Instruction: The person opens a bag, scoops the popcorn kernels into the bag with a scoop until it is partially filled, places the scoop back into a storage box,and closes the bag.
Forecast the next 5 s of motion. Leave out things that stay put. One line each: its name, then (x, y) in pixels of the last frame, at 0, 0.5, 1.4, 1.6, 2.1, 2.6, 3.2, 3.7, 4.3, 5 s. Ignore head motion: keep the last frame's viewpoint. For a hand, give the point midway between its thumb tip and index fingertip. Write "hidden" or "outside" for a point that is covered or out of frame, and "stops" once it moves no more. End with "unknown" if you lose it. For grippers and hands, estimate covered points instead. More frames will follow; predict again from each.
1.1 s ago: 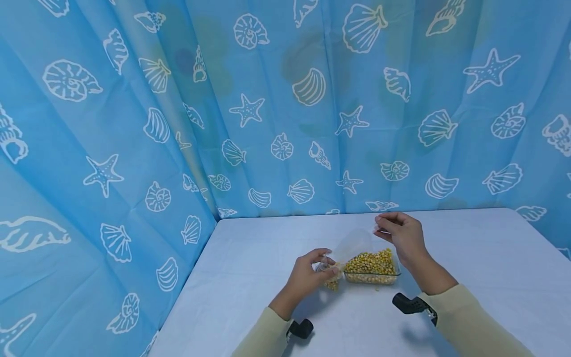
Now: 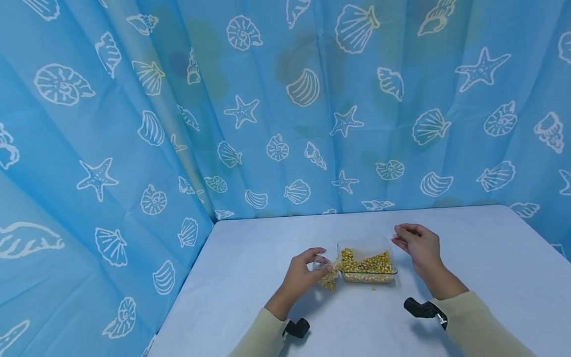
right hand: (397, 224) (397, 231) (396, 249) (384, 262) (375, 283) (374, 294) (370, 299) (362, 297) (356, 285) (333, 259)

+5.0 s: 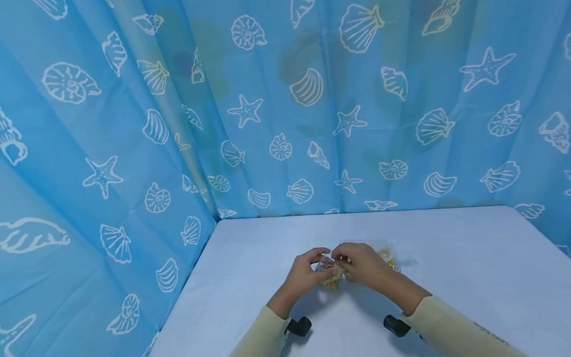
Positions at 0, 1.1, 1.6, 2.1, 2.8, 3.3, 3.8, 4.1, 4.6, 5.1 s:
clear zip bag of popcorn kernels: (332, 276) (333, 276) (332, 275) (335, 275) (366, 288) (365, 289) (362, 286) (359, 296) stops
left hand: (337, 257) (335, 255) (334, 255) (333, 253) (340, 272) (345, 269) (344, 265) (345, 270) stops
right hand: (336, 258) (343, 287) (345, 276) (356, 269) (362, 251) (375, 264) (379, 259) (377, 269) stops

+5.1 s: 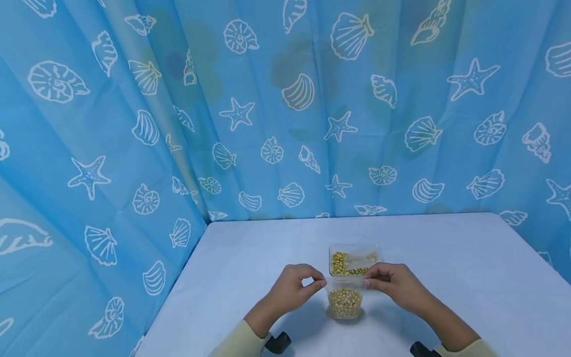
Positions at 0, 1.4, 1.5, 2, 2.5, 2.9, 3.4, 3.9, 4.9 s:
right hand: (363, 276) (357, 278) (356, 278) (355, 277) (348, 278) (349, 280) (345, 279) (345, 279) (339, 280)

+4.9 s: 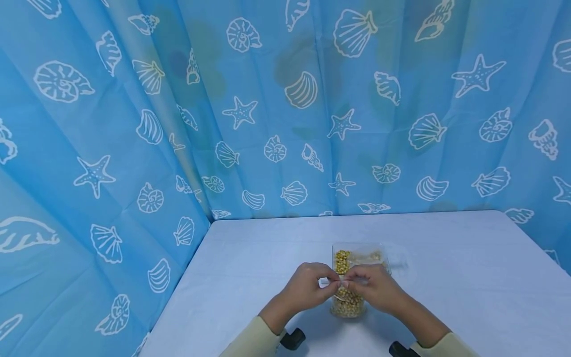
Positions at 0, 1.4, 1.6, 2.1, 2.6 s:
clear zip bag of popcorn kernels: (347, 299) (346, 298) (343, 296) (321, 284) (307, 267)
left hand: (343, 278) (327, 275) (324, 274) (306, 261) (292, 251)
right hand: (343, 279) (364, 275) (360, 275) (340, 263) (324, 249)

